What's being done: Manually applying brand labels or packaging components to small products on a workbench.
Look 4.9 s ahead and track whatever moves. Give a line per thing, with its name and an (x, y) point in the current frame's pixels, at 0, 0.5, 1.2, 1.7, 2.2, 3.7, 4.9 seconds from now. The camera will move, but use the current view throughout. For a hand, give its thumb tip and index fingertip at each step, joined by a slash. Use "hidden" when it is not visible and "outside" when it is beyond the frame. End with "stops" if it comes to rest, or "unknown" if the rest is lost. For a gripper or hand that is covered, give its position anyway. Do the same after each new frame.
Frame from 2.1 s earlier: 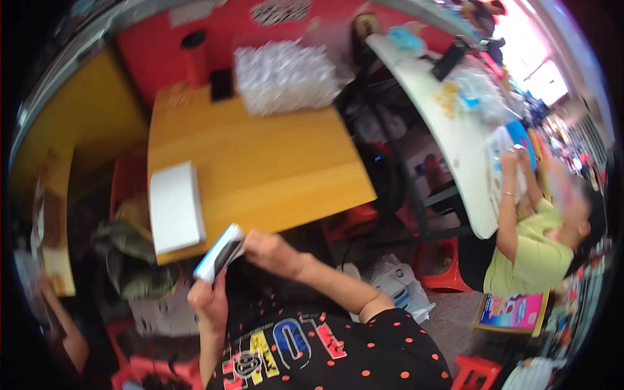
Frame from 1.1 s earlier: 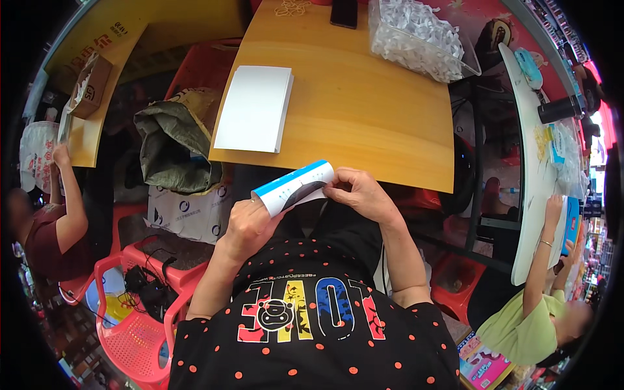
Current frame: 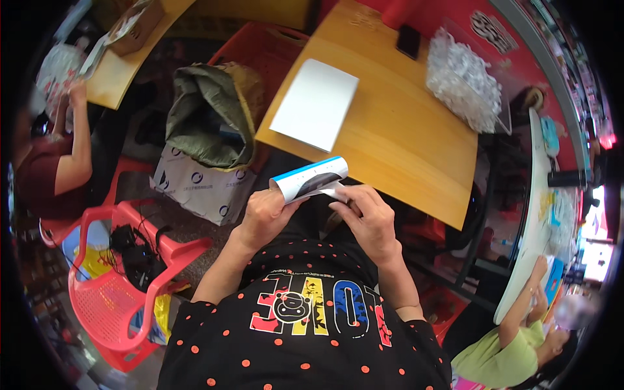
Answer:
printed umbrella paper sleeve: (309, 180) (229, 187) (197, 196) (238, 185) (320, 184) (317, 177) (314, 174)
white adhesive backing strip: (329, 191) (207, 218) hidden hidden hidden hidden hidden
left hand: (300, 201)/(299, 190) (229, 207)/(224, 206) (190, 207)/(190, 201) (229, 194)/(228, 184) (311, 191)/(311, 180) (289, 176)/(278, 185) (277, 177)/(274, 183)
right hand: (336, 207)/(343, 192) (223, 227)/(222, 222) (218, 168)/(215, 162) (271, 173)/(274, 172) (339, 189)/(336, 180) (350, 181)/(345, 195) (350, 173)/(338, 185)

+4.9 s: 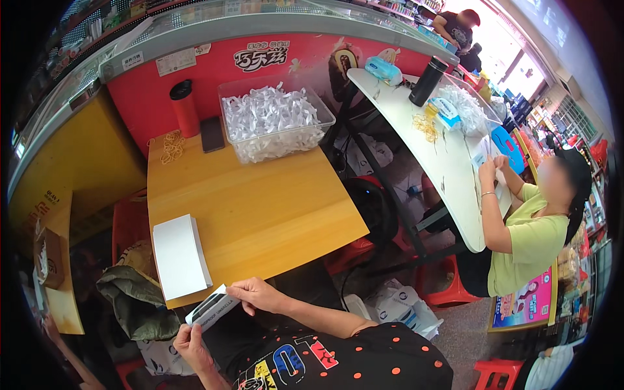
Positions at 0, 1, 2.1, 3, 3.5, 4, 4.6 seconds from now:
printed umbrella paper sleeve: (213, 308) (217, 298) (147, 343) hidden hidden hidden hidden
printed umbrella paper sleeve: (179, 256) (179, 256) (179, 256) (179, 256) (178, 260) (185, 312) (204, 324)
left hand: (198, 325)/(199, 330) (209, 318)/(211, 318) (146, 349)/(149, 345) (194, 356)/(194, 352) (186, 338)/(186, 331) (165, 331)/(177, 314) (187, 320)/(183, 307)
right hand: (228, 291)/(231, 303) (237, 280)/(240, 287) (229, 276)/(227, 284) (203, 291)/(191, 278) (200, 287)/(196, 282) (222, 317)/(205, 316) (246, 331)/(234, 331)

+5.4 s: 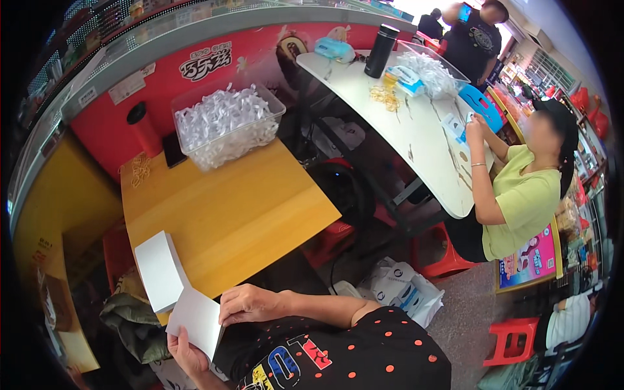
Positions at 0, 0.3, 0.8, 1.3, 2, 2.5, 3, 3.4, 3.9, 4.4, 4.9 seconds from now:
printed umbrella paper sleeve: (197, 321) (200, 319) (199, 327) (199, 325) (198, 328) (199, 328) (198, 329) (198, 329) (199, 329) (198, 337) (192, 344)
left hand: (182, 327)/(176, 315) (182, 326)/(179, 314) (178, 331)/(179, 321) (182, 331)/(180, 321) (180, 332)/(180, 322) (184, 332)/(180, 322) (185, 333)/(180, 321) (186, 333)/(180, 321) (187, 335)/(181, 324) (185, 342)/(178, 332) (181, 347)/(169, 333)
right hand: (229, 325)/(225, 322) (231, 323)/(229, 320) (231, 329)/(227, 326) (230, 328)/(227, 325) (229, 331)/(227, 327) (229, 332)/(227, 328) (229, 332)/(226, 328) (228, 333)/(226, 329) (228, 334)/(226, 329) (229, 343)/(226, 340) (223, 343)/(219, 339)

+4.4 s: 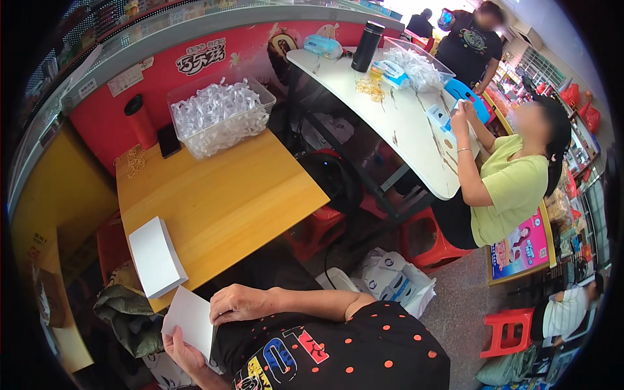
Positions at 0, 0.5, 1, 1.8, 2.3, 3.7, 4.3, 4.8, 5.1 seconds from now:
printed umbrella paper sleeve: (190, 321) (184, 328) (187, 314) (194, 298) (198, 299) (201, 301) (199, 295) stops
left hand: (177, 328)/(170, 317) (173, 333)/(162, 319) (182, 332)/(176, 318) (179, 330)/(175, 320) (198, 320)/(199, 310) (192, 315)/(196, 307) (191, 311)/(196, 303) stops
right hand: (221, 324)/(218, 321) (215, 326)/(211, 321) (210, 291)/(209, 290) (206, 278)/(205, 277) (211, 278)/(212, 277) (212, 284)/(210, 282) (211, 277)/(210, 276) stops

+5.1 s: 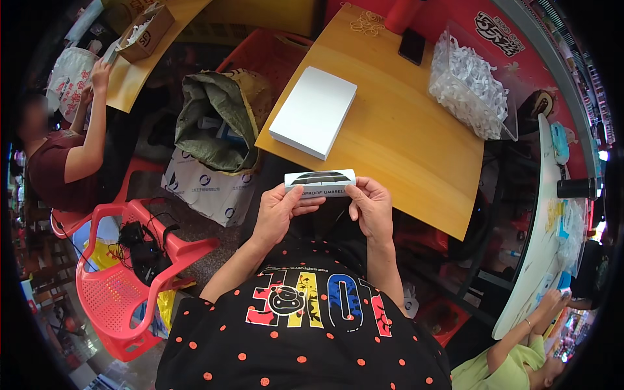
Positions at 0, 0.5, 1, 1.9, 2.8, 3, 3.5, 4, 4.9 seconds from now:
printed umbrella paper sleeve: (320, 183) (321, 186) (323, 187) (313, 171) (313, 178) (310, 176) (298, 180) (301, 185) (295, 179)
left hand: (298, 186)/(313, 182) (302, 191)/(312, 184) (314, 196)/(320, 189) (300, 183)/(304, 174) (302, 191)/(309, 184) (300, 191)/(307, 183) (296, 198)/(295, 188) (297, 204)/(295, 193) (295, 199)/(291, 190)
right hand: (350, 187)/(347, 180) (345, 190)/(340, 185) (346, 190)/(343, 187) (350, 190)/(356, 183) (342, 197)/(348, 198) (340, 194)/(345, 194) (331, 193)/(336, 185) (340, 189)/(338, 186) (333, 190)/(337, 184)

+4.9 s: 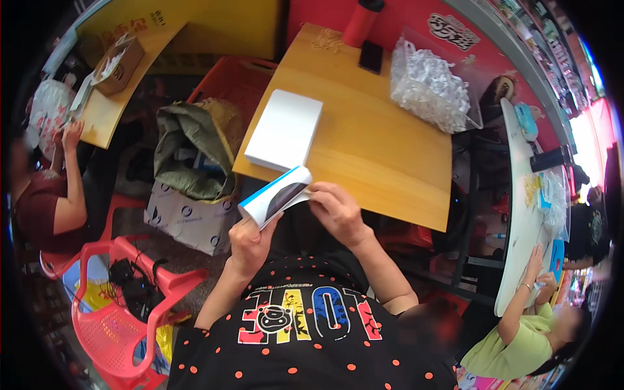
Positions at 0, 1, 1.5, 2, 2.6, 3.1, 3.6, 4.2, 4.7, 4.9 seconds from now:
printed umbrella paper sleeve: (276, 196) (287, 200) (288, 202) (289, 204) (289, 202) (288, 200) (281, 183) (291, 190) (297, 189) (299, 189)
white adhesive backing strip: hidden hidden hidden hidden (305, 208) (409, 95) hidden hidden hidden hidden
left hand: (278, 215)/(274, 207) (286, 219)/(285, 209) (287, 221)/(285, 209) (284, 224)/(284, 213) (286, 221)/(285, 210) (282, 216)/(285, 204) (265, 189)/(273, 182) (279, 195)/(287, 187) (287, 197)/(293, 190) (296, 198)/(296, 189)
right hand: (313, 202)/(315, 196) (330, 199)/(330, 196) (320, 204)/(321, 204) (323, 208)/(324, 211) (314, 212)/(318, 206) (444, 107)/(442, 110) (359, 161)/(362, 158) (328, 187)/(332, 189) (311, 194)/(310, 183) (311, 193)/(312, 182)

